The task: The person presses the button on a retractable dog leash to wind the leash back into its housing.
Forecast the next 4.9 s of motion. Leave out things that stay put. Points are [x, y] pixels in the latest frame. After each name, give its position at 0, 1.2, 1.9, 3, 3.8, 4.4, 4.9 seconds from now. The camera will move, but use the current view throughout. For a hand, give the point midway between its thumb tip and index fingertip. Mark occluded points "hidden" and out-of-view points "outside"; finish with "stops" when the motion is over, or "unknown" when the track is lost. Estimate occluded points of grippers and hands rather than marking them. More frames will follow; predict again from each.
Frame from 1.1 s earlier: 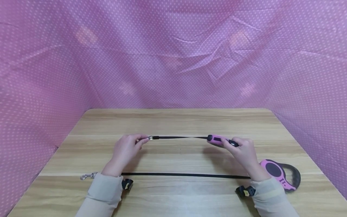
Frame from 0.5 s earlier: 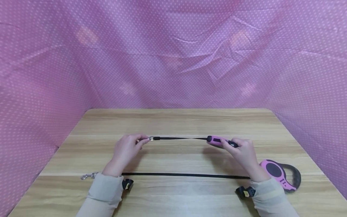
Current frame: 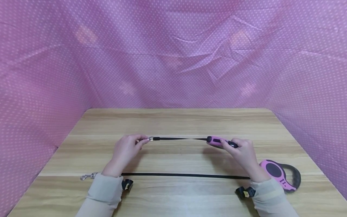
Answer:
pink and black retractable dog leash: [220, 142] [218, 143] [216, 144] [213, 146] [212, 146] [210, 146] [209, 147]
left hand: [146, 140] [149, 141] [150, 142] [151, 142] [152, 142] [153, 143] [155, 144]
right hand: [225, 147] [222, 148] [220, 149] [218, 151] [216, 152] [215, 152] [213, 153]

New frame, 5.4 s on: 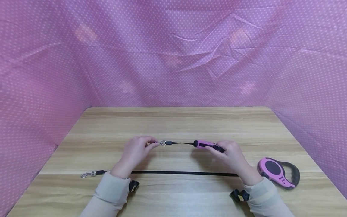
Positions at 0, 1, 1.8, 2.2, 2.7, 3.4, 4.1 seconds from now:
pink and black retractable dog leash: [206, 145] [203, 148] [200, 150] [199, 152] [197, 150] [191, 138] [188, 139]
left hand: [157, 143] [161, 147] [166, 150] [169, 152] [169, 150] [165, 140] [161, 142]
right hand: [210, 152] [206, 154] [203, 156] [201, 158] [200, 157] [192, 148] [189, 146]

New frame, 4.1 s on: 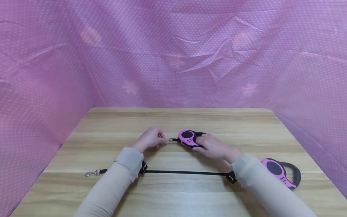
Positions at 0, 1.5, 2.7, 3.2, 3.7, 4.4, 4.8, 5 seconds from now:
left hand: [163, 141] [158, 139] [131, 149] [121, 153] [113, 158] [111, 163] [109, 167] [108, 168]
right hand: [191, 146] [196, 148] [225, 150] [236, 150] [248, 154] [264, 161] [271, 167] [274, 171]

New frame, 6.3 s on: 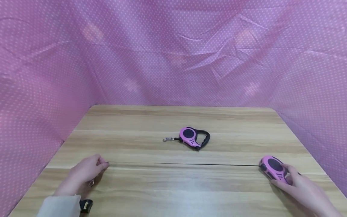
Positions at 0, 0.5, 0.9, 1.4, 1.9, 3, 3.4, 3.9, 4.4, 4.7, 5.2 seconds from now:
pink and black retractable dog leash: [277, 170] [277, 171] [278, 168] [279, 163] [275, 158] [266, 157] [262, 156] [258, 155] [255, 154] [252, 151] [248, 148]
left hand: [104, 166] [105, 157] [105, 157] [103, 154] [105, 152] [108, 153] [109, 153] [109, 153] [111, 151] stops
right hand: [276, 170] [273, 170] [274, 166] [276, 161] [273, 157] [264, 156] [260, 155] [255, 155] [250, 153] [247, 151] [247, 148]

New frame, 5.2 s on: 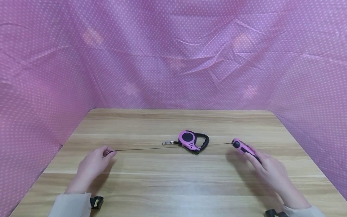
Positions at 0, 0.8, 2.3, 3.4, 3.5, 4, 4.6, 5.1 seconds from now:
pink and black retractable dog leash: [246, 150] [242, 148] [236, 152] [233, 153] [232, 153] [230, 154] stops
left hand: [113, 153] [114, 153] [118, 152] [121, 151] [122, 151] [124, 150] [126, 149] [128, 149]
right hand: [245, 150] [242, 148] [235, 150] [232, 151] [230, 151] [228, 152] stops

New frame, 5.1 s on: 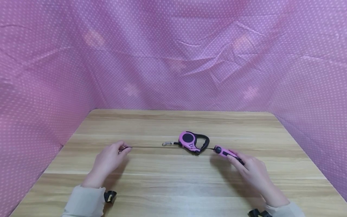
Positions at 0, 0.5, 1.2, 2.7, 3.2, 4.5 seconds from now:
pink and black retractable dog leash: [228, 154] [229, 154] [230, 149] [226, 141] [223, 140] [215, 141]
left hand: [128, 149] [130, 147] [133, 144] [138, 141] [141, 140] [150, 136]
right hand: [227, 153] [228, 153] [228, 148] [225, 138] [222, 139] [213, 139]

